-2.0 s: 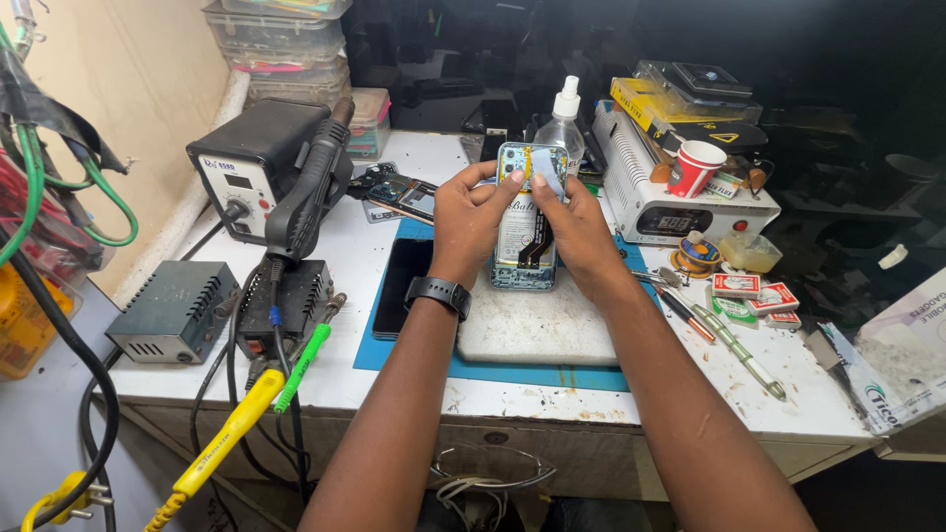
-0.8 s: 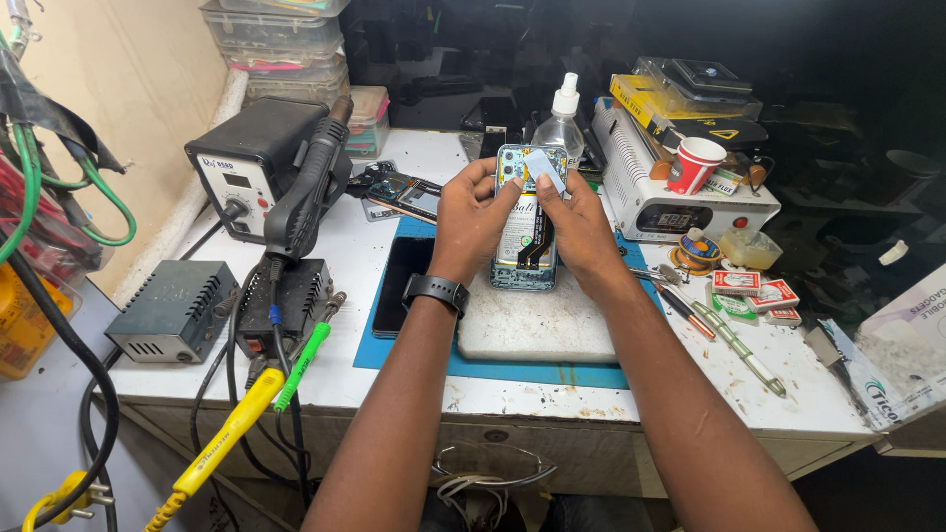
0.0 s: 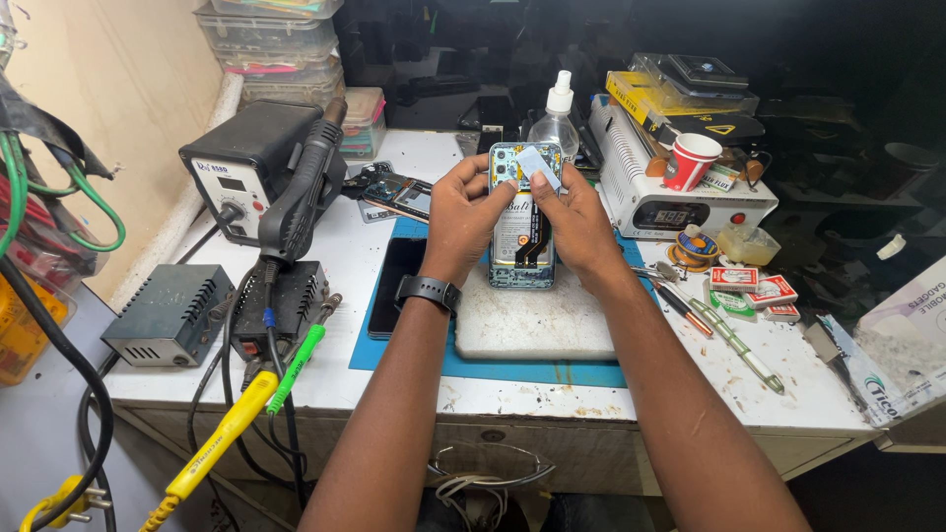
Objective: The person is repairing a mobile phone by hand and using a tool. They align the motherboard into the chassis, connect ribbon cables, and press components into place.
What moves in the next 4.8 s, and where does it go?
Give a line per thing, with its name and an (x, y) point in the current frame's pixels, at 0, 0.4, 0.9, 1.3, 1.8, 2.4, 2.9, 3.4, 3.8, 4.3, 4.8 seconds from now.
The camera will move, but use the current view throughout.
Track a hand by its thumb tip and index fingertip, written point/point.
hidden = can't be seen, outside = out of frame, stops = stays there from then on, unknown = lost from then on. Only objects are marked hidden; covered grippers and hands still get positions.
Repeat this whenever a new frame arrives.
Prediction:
left hand: (512, 186)/(509, 161) (520, 192)/(517, 155) (520, 189)/(517, 152) (521, 187)/(517, 150) (516, 183)/(512, 154) (511, 181)/(510, 155) (513, 185)/(509, 154) (517, 190)/(509, 153) (518, 190)/(511, 152) (512, 183)/(518, 172) (503, 164)/(515, 172)
right hand: (538, 177)/(527, 176) (546, 170)/(534, 170) (530, 178)/(531, 175) (529, 183)/(533, 174) (542, 174)/(536, 175) (534, 176)/(532, 175) (539, 175)/(532, 171) (540, 175)/(535, 175) (541, 175)/(532, 172) (551, 170)/(569, 143) (538, 183)/(533, 172)

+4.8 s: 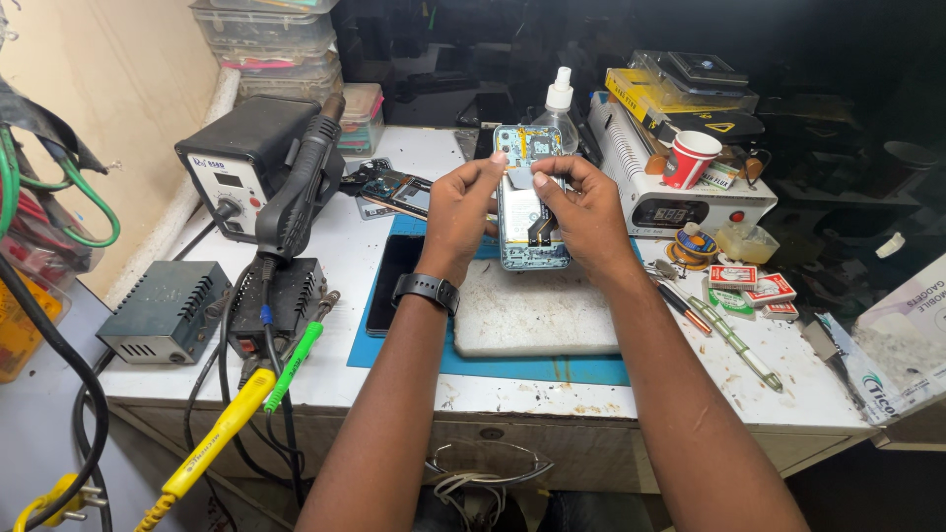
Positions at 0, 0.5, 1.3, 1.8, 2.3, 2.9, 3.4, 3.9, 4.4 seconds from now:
light blue smartphone with open back: (531, 198) (535, 197) (513, 191) (502, 176) (506, 166) (504, 173) (503, 175) (520, 163) (570, 152)
left hand: (502, 161)/(514, 169) (516, 175)/(516, 167) (501, 171)/(501, 165) (486, 169)/(469, 158) (488, 158)/(469, 149) (496, 159)/(474, 163) (465, 153)/(477, 159) (488, 159)/(523, 161) (491, 154)/(501, 154)
right hand: (537, 180)/(533, 169) (551, 167)/(562, 131) (506, 214)/(536, 141) (495, 240)/(530, 142) (505, 224)/(542, 140) (525, 228)/(537, 146) (509, 226)/(530, 158) (514, 186)/(538, 160) (618, 138)/(546, 140)

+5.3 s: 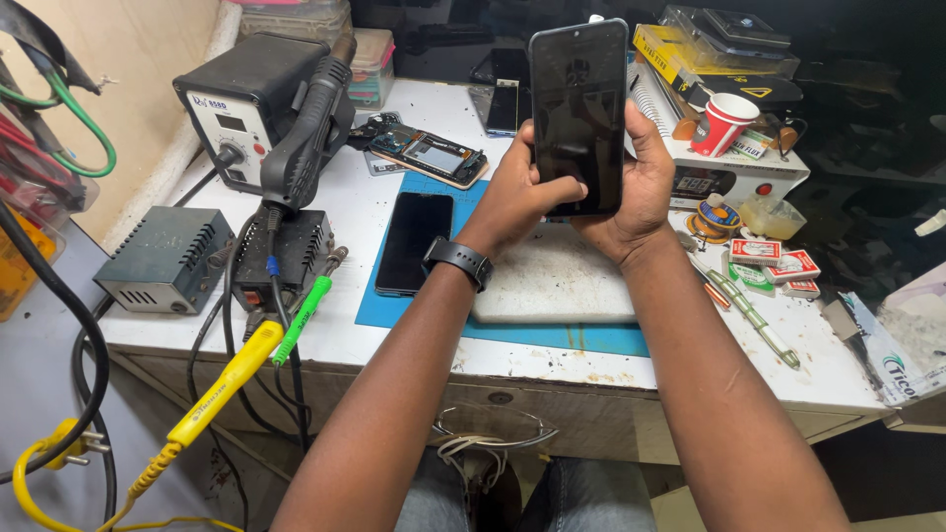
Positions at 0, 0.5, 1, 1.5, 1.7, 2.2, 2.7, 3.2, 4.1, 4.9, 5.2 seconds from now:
left hand: (600, 174)/(569, 130) (575, 166)/(568, 136) (548, 117)/(567, 160) (466, 91)/(534, 113) (526, 100)/(551, 137) (559, 143)/(553, 155) (551, 138)/(564, 147) (555, 179)/(567, 129) (558, 175)/(569, 125) (557, 169)/(568, 136) (553, 161)/(563, 140)
right hand: (636, 102)/(552, 109) (639, 98)/(559, 108) (638, 101)/(555, 119) (627, 104)/(534, 122) (629, 103)/(540, 118) (632, 103)/(547, 115) (626, 103)/(540, 115) (634, 100)/(556, 113) (635, 104)/(555, 116) (641, 103)/(554, 115) (635, 103)/(547, 120)

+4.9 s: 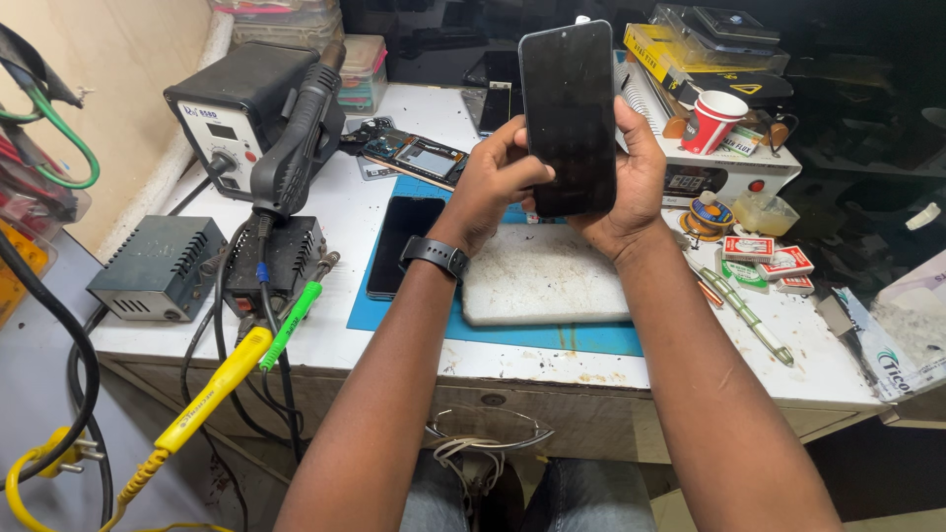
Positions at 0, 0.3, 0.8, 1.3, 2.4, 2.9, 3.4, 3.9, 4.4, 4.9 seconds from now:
light blue smartphone with open back: (569, 118) (563, 119) (552, 127) (554, 125) (554, 128) stops
left hand: (545, 168)/(556, 136) (540, 161)/(552, 140) (553, 170)/(552, 139) (551, 177)/(546, 119) (557, 186)/(541, 107) (548, 160)/(554, 134) (559, 182)/(536, 106) (550, 183)/(535, 109) (547, 187)/(549, 125) (540, 130)/(547, 131)
right hand: (626, 102)/(541, 115) (620, 101)/(534, 120) (601, 100)/(533, 114) (609, 104)/(536, 117) (605, 103)/(532, 119) (606, 105)/(531, 122) (602, 105)/(532, 122) (605, 103)/(531, 121) (607, 103)/(532, 117) (599, 104)/(530, 122)

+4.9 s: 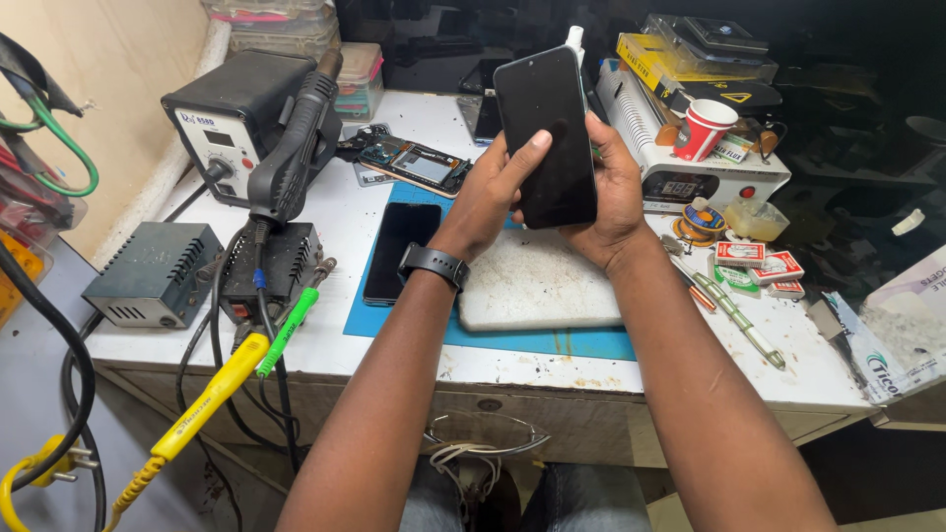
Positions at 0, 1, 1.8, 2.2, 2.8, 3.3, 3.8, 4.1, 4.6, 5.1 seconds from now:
light blue smartphone with open back: (547, 137) (510, 140) (444, 127) (442, 138) (507, 214) (532, 238) (537, 253) stops
small black camera cover: hidden hidden (544, 207) (544, 207) (544, 207) (544, 207) (538, 207) (535, 208) (605, 157) (546, 214)
left hand: (539, 136)/(545, 137) (506, 130)/(522, 136) (431, 112)/(459, 126) (431, 116)/(426, 122) (505, 195)/(504, 189) (457, 189)/(488, 212) (514, 293)/(458, 222) (518, 297)/(457, 231) (504, 291)/(462, 224) (498, 293)/(471, 232)
right hand: (596, 112)/(528, 128) (509, 181)/(556, 116) (566, 273)/(581, 252) (568, 273)/(583, 264) (603, 252)/(611, 232) (625, 239)/(625, 229) (543, 214)/(554, 208) (539, 229)/(559, 217) (601, 146)/(606, 156) (531, 263)/(496, 231)

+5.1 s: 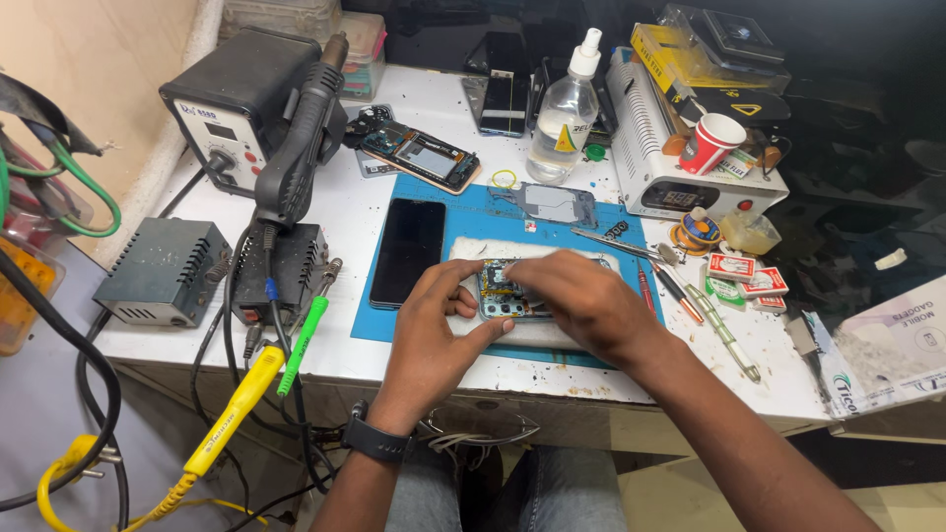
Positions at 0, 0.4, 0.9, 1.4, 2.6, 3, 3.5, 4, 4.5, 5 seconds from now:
small black camera cover: (558, 253) (505, 305) (510, 309) (507, 309) (502, 312) (504, 315) (500, 316) stops
left hand: (509, 328)/(486, 266) (507, 324)/(491, 277) (493, 306)/(484, 284) (493, 311)/(488, 302) (499, 327)/(479, 273) (499, 328)/(478, 274) (496, 328)/(470, 276) (492, 317)/(469, 281) (511, 324)/(474, 273) (538, 328)/(491, 251)
right hand: (541, 298)/(510, 270) (548, 328)/(509, 303) (538, 319)/(525, 297) (529, 334)/(521, 316) (536, 319)/(523, 250) (532, 308)/(522, 255) (520, 312)/(512, 256) (518, 303)/(509, 259) (556, 270)/(559, 284) (622, 246)/(604, 273)

